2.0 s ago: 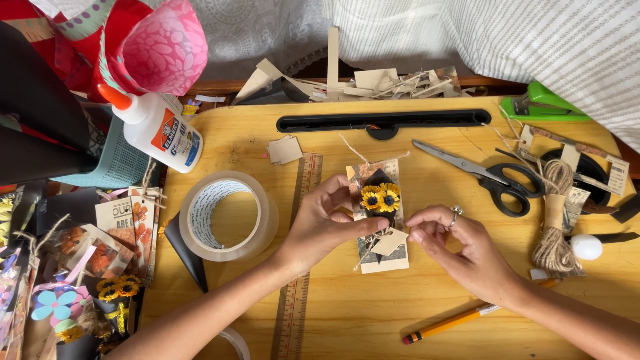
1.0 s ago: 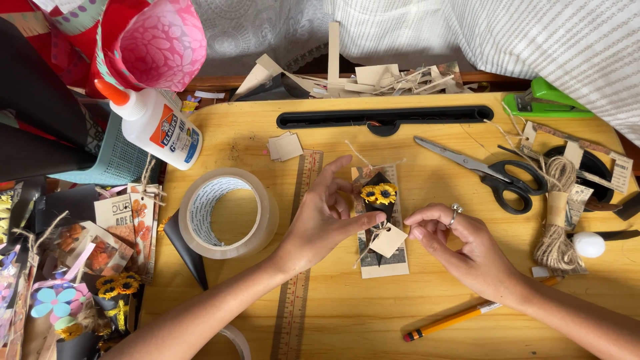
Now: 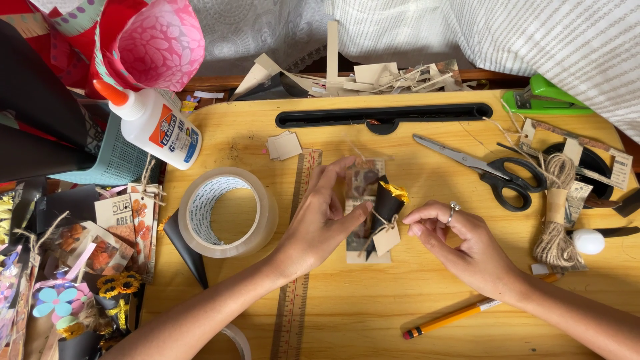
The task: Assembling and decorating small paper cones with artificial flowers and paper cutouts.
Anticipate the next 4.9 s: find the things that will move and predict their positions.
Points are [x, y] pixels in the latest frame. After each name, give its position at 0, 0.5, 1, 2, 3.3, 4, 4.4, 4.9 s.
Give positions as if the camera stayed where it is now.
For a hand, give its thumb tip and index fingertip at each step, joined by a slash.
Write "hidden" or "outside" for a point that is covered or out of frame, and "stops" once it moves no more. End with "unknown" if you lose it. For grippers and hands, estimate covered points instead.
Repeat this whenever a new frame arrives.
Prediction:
black paper cone sunflower bouquet with tag: [386, 210] [381, 201] [381, 202] [382, 201] [382, 202] [383, 201] [385, 208] [389, 224]
left hand: [368, 205]/[357, 159] [361, 203]/[357, 162] [362, 199]/[365, 169] [361, 201]/[364, 185] [364, 208]/[373, 201] [369, 208]/[374, 190] [383, 230]/[377, 197] [382, 237]/[391, 206]
right hand: [417, 229]/[405, 225] [418, 227]/[407, 223] [419, 228]/[407, 224] [419, 229]/[408, 227] [420, 226]/[410, 223] [420, 227]/[411, 223] [428, 248]/[418, 239] [433, 258]/[425, 249]

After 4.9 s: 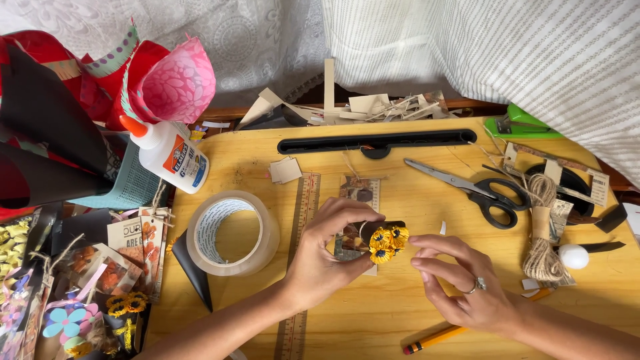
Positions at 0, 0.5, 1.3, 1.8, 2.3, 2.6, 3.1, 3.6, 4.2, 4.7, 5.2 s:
right hand: [425, 272]/[416, 262] [424, 267]/[416, 255] [422, 265]/[412, 250] [420, 269]/[407, 256] [420, 272]/[402, 263] stops

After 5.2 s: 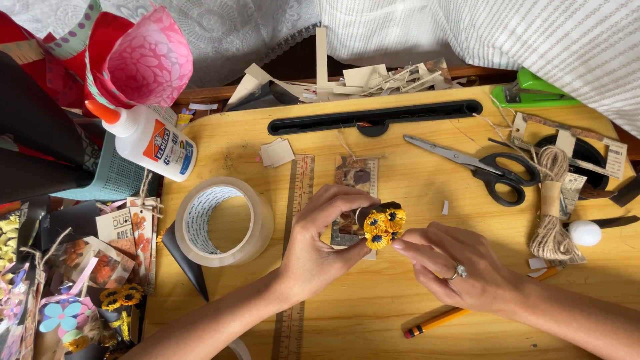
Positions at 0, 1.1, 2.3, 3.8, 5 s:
right hand: [418, 254]/[401, 244] [419, 254]/[401, 246] [415, 248]/[411, 222] [412, 239]/[411, 240] [411, 232]/[409, 242]

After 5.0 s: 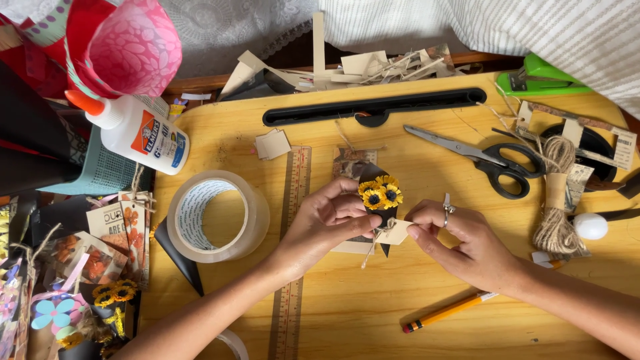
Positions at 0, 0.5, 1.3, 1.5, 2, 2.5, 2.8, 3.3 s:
right hand: [412, 228]/[410, 239] [412, 225]/[412, 239] [415, 224]/[409, 234] [422, 220]/[415, 217] [422, 245]/[406, 242] [423, 240]/[403, 229] [423, 241]/[402, 227] [422, 245]/[401, 232]

